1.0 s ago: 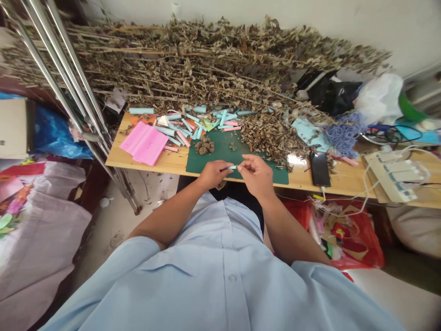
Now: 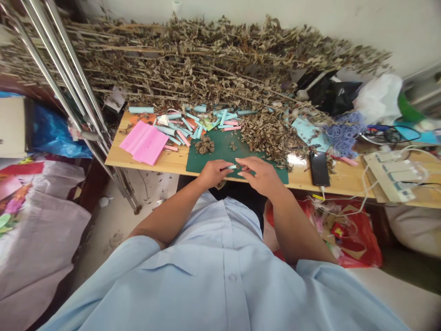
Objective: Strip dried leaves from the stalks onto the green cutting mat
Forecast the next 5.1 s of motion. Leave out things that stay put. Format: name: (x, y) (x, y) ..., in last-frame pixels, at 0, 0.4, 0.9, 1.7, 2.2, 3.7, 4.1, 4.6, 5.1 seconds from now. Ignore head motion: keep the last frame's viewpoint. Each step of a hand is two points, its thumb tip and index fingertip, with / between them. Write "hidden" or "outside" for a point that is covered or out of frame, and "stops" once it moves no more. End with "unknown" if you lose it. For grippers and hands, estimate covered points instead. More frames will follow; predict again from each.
right hand: (241, 173)/(236, 161) (239, 170)/(234, 168) (237, 169)/(234, 169) (240, 170)/(239, 172) (244, 169)/(240, 166) (235, 151)/(236, 151) (242, 164)/(244, 161) (240, 168)/(238, 167) (242, 168)/(236, 170)

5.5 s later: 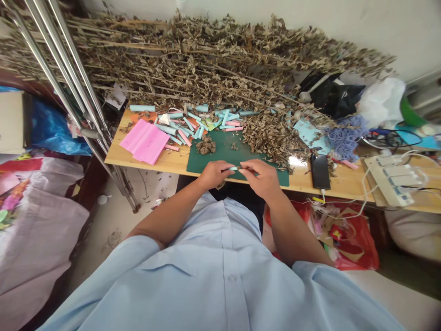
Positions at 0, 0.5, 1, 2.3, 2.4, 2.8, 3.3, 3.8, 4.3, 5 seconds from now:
right hand: (244, 170)/(240, 166) (246, 171)/(241, 172) (248, 169)/(243, 166) (236, 170)/(236, 163) (237, 169)/(236, 165) (239, 168)/(238, 167) (237, 168)/(238, 169) (237, 150)/(235, 148) (242, 164)/(243, 161) (244, 168)/(240, 170)

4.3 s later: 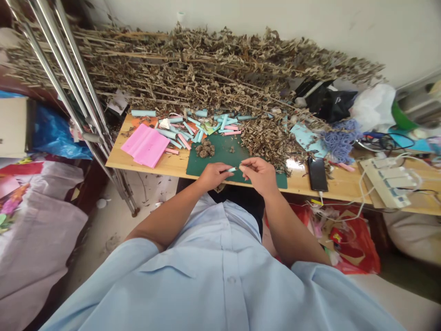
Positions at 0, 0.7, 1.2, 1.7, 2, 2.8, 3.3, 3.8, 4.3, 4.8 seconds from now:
right hand: (241, 167)/(242, 164) (243, 170)/(239, 173) (243, 169)/(238, 168) (242, 174)/(236, 170) (246, 170)/(241, 165) (243, 156)/(243, 153) (236, 152)/(234, 152) (242, 168)/(241, 167) (243, 170)/(239, 172) (243, 170)/(238, 172)

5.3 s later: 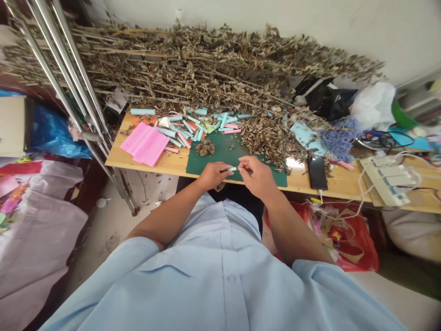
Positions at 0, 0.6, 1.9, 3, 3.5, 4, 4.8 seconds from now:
right hand: (242, 169)/(239, 160) (245, 166)/(245, 156) (245, 168)/(243, 163) (233, 151)/(230, 151) (244, 162)/(243, 161) (239, 168)/(238, 168) (241, 166)/(241, 163)

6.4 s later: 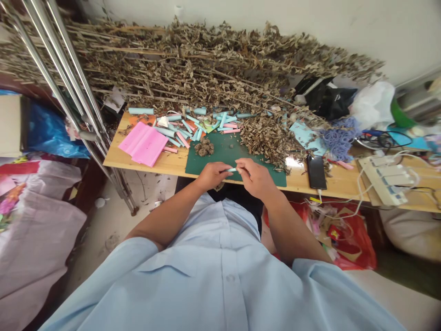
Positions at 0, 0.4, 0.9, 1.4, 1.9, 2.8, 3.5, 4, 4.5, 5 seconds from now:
right hand: (241, 171)/(235, 163) (238, 172)/(234, 166) (239, 156)/(237, 152) (233, 147)/(231, 146) (238, 167)/(238, 164) (240, 168)/(237, 169) (243, 169)/(239, 172) (241, 169)/(238, 163) (242, 169)/(237, 163) (243, 168)/(241, 160)

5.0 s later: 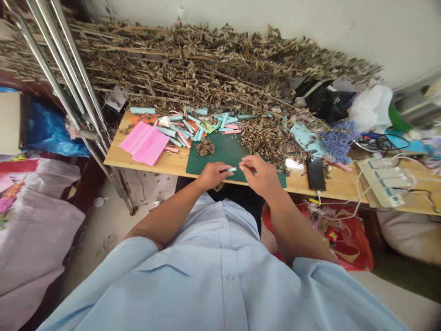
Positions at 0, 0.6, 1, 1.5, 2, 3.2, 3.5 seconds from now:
small light blue paper tube: (232, 169) (231, 169) (231, 170) (232, 169) (231, 167) (242, 166) (238, 169)
right hand: (243, 168)/(241, 160) (240, 170)/(237, 166) (234, 170)/(236, 165) (236, 169)/(237, 169) (240, 165)/(238, 164) (245, 164)/(246, 163) (241, 165)/(243, 165)

